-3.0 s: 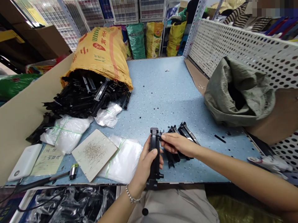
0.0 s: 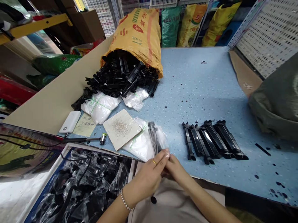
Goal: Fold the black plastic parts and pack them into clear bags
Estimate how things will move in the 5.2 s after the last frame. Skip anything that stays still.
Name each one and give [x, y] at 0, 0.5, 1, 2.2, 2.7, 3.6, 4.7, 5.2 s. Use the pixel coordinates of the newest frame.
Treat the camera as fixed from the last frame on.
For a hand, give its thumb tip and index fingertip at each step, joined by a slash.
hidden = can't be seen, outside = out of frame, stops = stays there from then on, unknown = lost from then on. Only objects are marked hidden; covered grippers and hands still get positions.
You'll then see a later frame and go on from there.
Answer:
black plastic folding part: [192, 141] [192, 141] [191, 139] [168, 140] [174, 142] [167, 138] [158, 142] hidden
black plastic folding part: [205, 144] [205, 144] [205, 144] [205, 144] [205, 144] [205, 144] [205, 144] [202, 138]
clear plastic bag: hidden [147, 141] [147, 141] [148, 142] [151, 142] [148, 142] [158, 140] [138, 162]
right hand: [161, 156]/[158, 160] [180, 151]/[175, 144] [194, 148]/[196, 137] [169, 149]/[167, 149] [173, 151]/[170, 149] [166, 147]/[163, 145] [161, 157]/[158, 156] [202, 147]/[199, 141]

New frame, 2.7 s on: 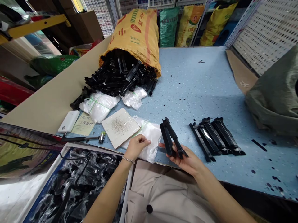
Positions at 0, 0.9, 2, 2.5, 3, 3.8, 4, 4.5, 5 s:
black plastic folding part: [172, 139] [165, 135] [156, 141] hidden hidden hidden hidden hidden hidden
black plastic folding part: [202, 142] [202, 142] [202, 142] [202, 136] [199, 144] [163, 142] [172, 140] [165, 145] [177, 139]
clear plastic bag: [149, 140] [146, 140] [156, 138] [136, 160] [117, 182] hidden hidden hidden hidden
left hand: [150, 142]/[147, 145] [153, 144]/[148, 146] [158, 171]/[170, 150] unknown
right hand: [171, 148]/[168, 146] [164, 144]/[161, 142] [159, 154]/[157, 154] [199, 143]/[196, 137] [207, 148]/[206, 138] [165, 149]/[163, 149] [169, 147]/[167, 147] [164, 153]/[165, 154] [175, 145]/[174, 147]

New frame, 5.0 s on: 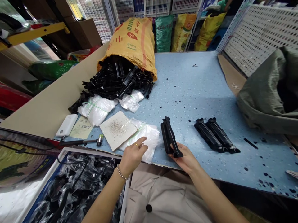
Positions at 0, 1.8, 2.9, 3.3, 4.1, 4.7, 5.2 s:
black plastic folding part: [208, 135] [187, 143] [154, 129] [153, 131] [152, 154] hidden hidden
black plastic folding part: [223, 135] [223, 135] [223, 135] [223, 135] [223, 135] [223, 135] [201, 132]
clear plastic bag: hidden [142, 141] [143, 141] [143, 142] [144, 139] [127, 164] [113, 184]
right hand: [171, 145]/[170, 147] [195, 150]/[187, 150] [157, 138]/[154, 139] [157, 138]/[155, 140] [160, 161]/[152, 165] [197, 135]/[195, 129] [204, 140]/[197, 138]

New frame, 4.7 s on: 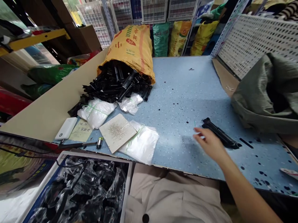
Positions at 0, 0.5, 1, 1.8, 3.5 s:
black plastic folding part: [221, 133] [198, 133] [192, 133] [157, 132] [161, 147]
clear plastic bag: [127, 166] [112, 187] hidden hidden hidden
right hand: [195, 136]/[192, 130] [202, 141]/[195, 139] [202, 137]/[202, 136] [157, 138]/[154, 139] [161, 152]/[155, 156]

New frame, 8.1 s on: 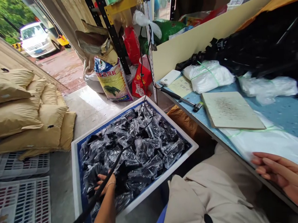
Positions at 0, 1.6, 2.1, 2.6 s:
yellow woven sack of black parts: [275, 5] [275, 5] [275, 5] outside
left hand: [110, 170]/[100, 176] [150, 126]/[147, 121] [163, 129]/[163, 124] [252, 96]/[243, 89]

